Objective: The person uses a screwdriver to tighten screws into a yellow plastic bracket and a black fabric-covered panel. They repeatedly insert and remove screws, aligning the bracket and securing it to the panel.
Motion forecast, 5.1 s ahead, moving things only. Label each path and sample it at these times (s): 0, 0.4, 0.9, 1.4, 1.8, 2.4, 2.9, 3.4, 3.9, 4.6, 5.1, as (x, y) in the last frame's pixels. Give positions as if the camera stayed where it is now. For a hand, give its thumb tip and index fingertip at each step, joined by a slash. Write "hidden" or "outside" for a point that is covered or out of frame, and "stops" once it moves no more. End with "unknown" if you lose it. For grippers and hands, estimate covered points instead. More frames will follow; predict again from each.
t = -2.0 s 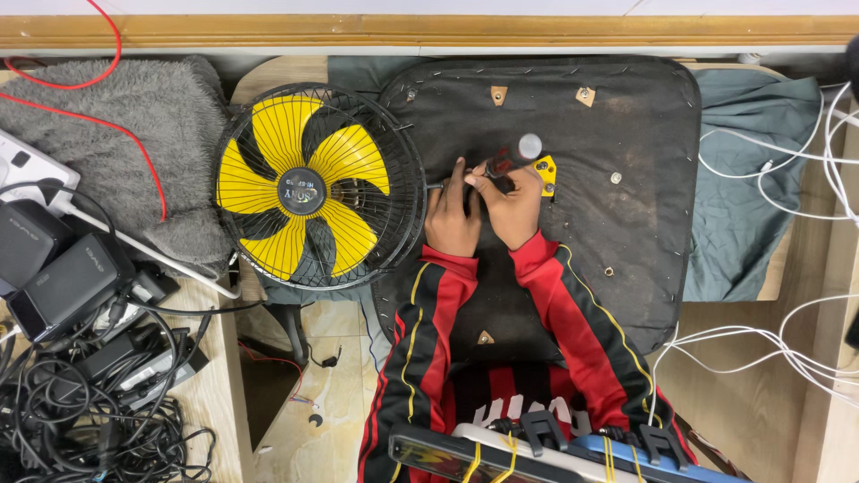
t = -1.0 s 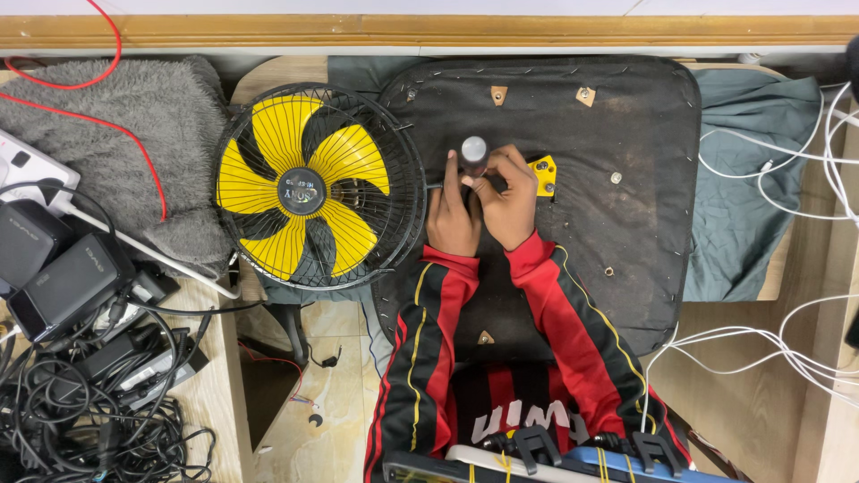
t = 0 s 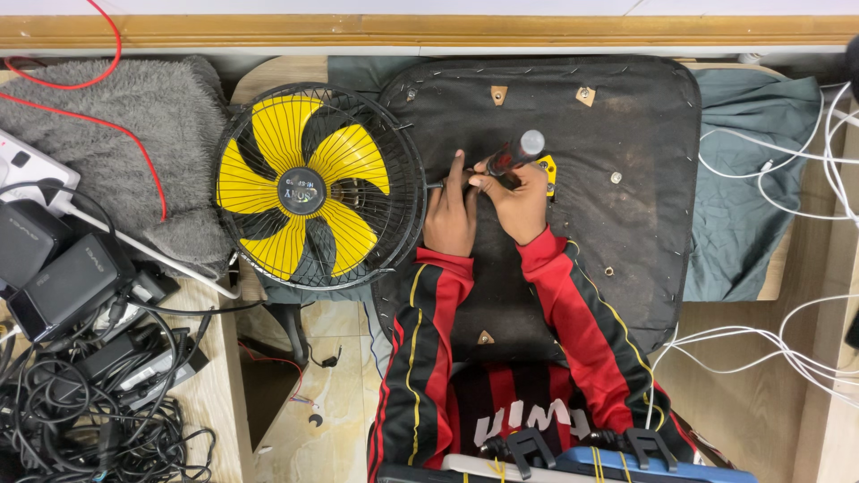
red and black screwdriver: (507, 157) (500, 148) (513, 151) (510, 162) (493, 154) (503, 156) (500, 171) (494, 160) (507, 155) (517, 159) (527, 151)

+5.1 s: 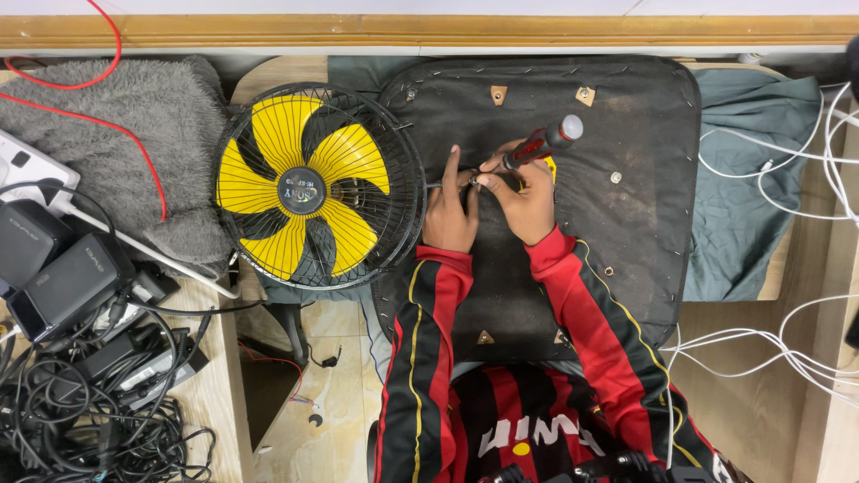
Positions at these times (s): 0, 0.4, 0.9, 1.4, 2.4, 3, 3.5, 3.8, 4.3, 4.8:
red and black screwdriver: (528, 150) (517, 148) (500, 146) (491, 155) (503, 150) (628, 188) (687, 213) (687, 206) (689, 228) (685, 219)
left hand: (473, 188)/(450, 149) (473, 188)/(451, 149) (476, 190)/(450, 149) (474, 190)/(450, 149) (472, 190)/(455, 152) (464, 193)/(472, 154) (475, 193)/(480, 173) (474, 201)/(488, 178) (526, 233)/(537, 220) (522, 227)/(536, 211)
right hand: (480, 177)/(486, 164) (489, 172)/(482, 163) (483, 175)/(475, 164) (478, 177)/(470, 166) (485, 177)/(480, 168) (559, 184)/(563, 184) (622, 201)/(631, 200) (624, 203)/(631, 201) (625, 219)/(634, 217) (622, 218)/(629, 214)

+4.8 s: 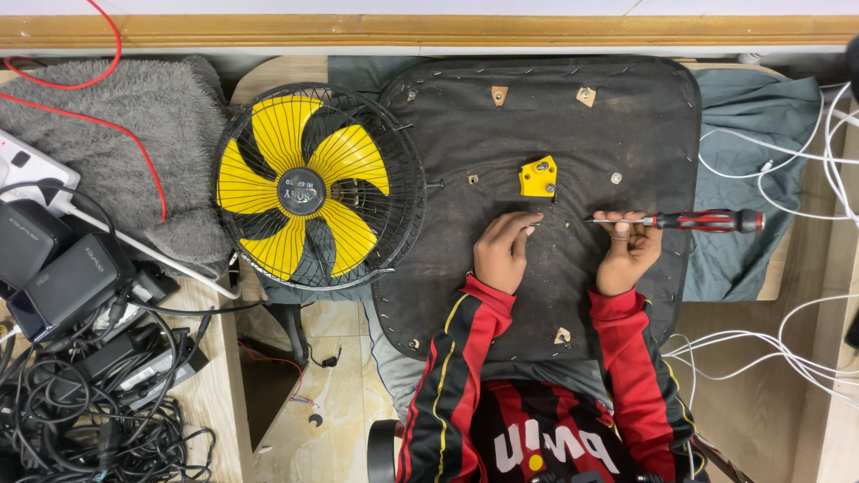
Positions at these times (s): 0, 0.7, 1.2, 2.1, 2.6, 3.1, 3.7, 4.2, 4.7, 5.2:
red and black screwdriver: (685, 220) (682, 215) (681, 210) (674, 200) (587, 162) (598, 165) stops
yellow plastic bracket: (537, 177) (542, 175) (564, 159) (554, 161) stops
black screw: (552, 199) (552, 199) (552, 199) (552, 199) (552, 199) hidden hidden (645, 250) (576, 230) (547, 196)
left hand: (522, 227)/(536, 212) (522, 200)/(527, 187) (535, 197)/(552, 180) (513, 219)/(529, 195) (473, 240)/(497, 208) (437, 258)/(465, 223) (464, 270)/(494, 226) (461, 242)/(467, 214) (509, 225)/(505, 195) (512, 212)/(512, 209)
right hand: (622, 219)/(629, 215) (618, 216)/(626, 212) (615, 215)/(624, 211) (611, 216)/(620, 210) (597, 207)/(605, 203) (574, 227)/(556, 197) (575, 225)/(576, 219) (648, 252)/(651, 247) (581, 234)/(589, 229) (545, 200)/(557, 193)

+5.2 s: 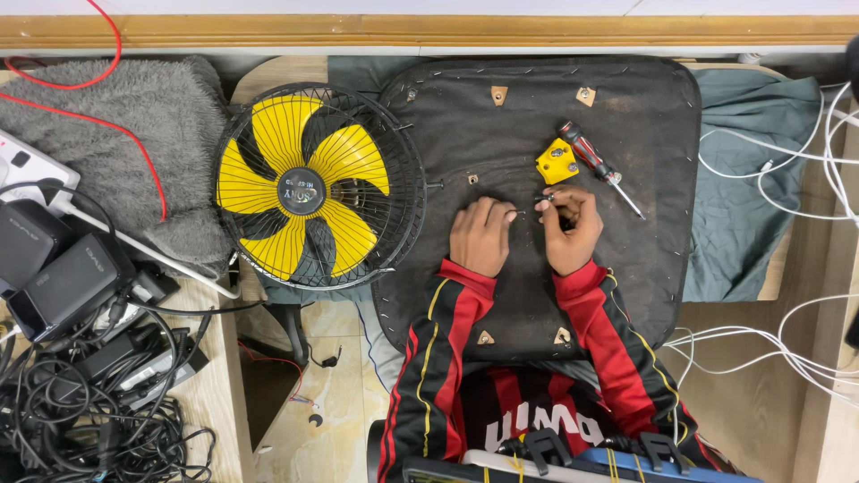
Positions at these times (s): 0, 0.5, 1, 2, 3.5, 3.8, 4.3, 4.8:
red and black screwdriver: (599, 165) (599, 165) (599, 165) (602, 158) (609, 44) (568, 38) (543, 37) (543, 35)
black screw: (519, 212) (523, 216) (517, 214) hidden (498, 92) stops
left hand: (512, 213)/(512, 210) (511, 216)/(512, 210) (512, 221)/(519, 196) (504, 195)/(509, 182) (497, 101)/(468, 47) (496, 97)/(488, 70) stops
right hand: (545, 201)/(557, 194) (523, 218)/(525, 206) (514, 223)/(528, 217) (622, 193)/(626, 188) (561, 88)/(565, 79) (530, 71)/(527, 59) (518, 71)/(517, 62) (507, 74)/(515, 65)

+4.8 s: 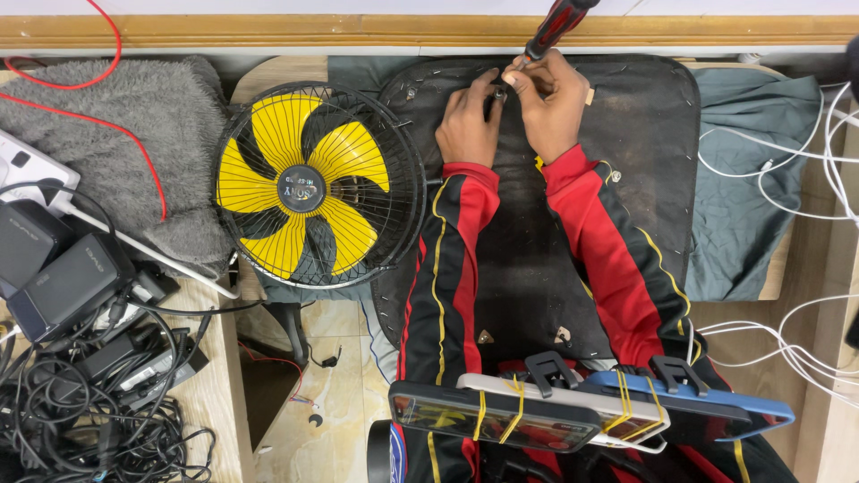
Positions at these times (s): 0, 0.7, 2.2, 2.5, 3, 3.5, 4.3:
right hand: (511, 73)/(518, 65) (508, 76)/(512, 57) (516, 70)/(526, 45) (509, 75)/(527, 45) (514, 78)/(517, 55) stops

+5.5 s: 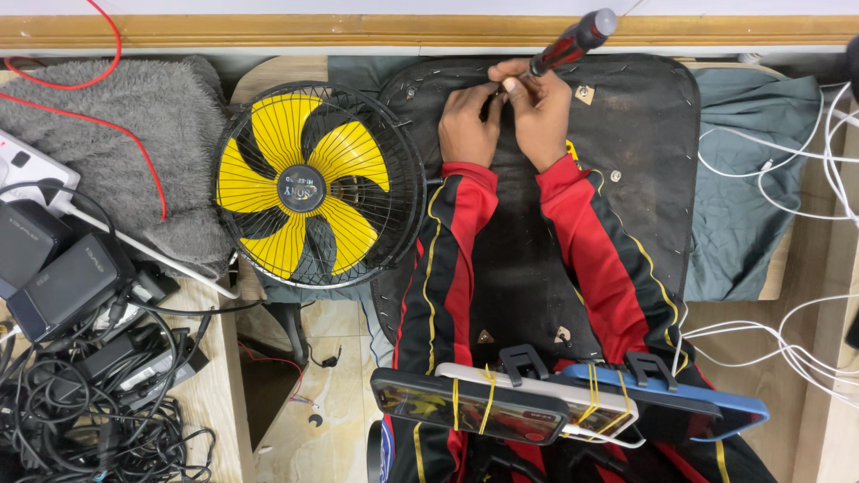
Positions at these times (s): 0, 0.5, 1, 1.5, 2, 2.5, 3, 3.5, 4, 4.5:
red and black screwdriver: (554, 55) (530, 45) (508, 38) (544, 41) (557, 42) (536, 26) (541, 36) (546, 44) (739, 131) (715, 175)
left hand: (498, 97)/(494, 87) (499, 98)/(496, 90) (497, 101)/(485, 64) (500, 98)/(487, 59) (501, 99)/(487, 62) (501, 100)/(487, 61) (500, 99)/(481, 56) (500, 102)/(468, 51) (496, 106)/(500, 56) (525, 166)/(528, 109)
right hand: (504, 82)/(504, 69) (500, 79)/(502, 66) (502, 79)/(502, 63) (505, 73)/(521, 55) (512, 75)/(530, 54) (512, 75)/(518, 49) (510, 76)/(508, 53) (503, 76)/(512, 56) (658, 126)/(670, 126) (644, 172)/(657, 173)

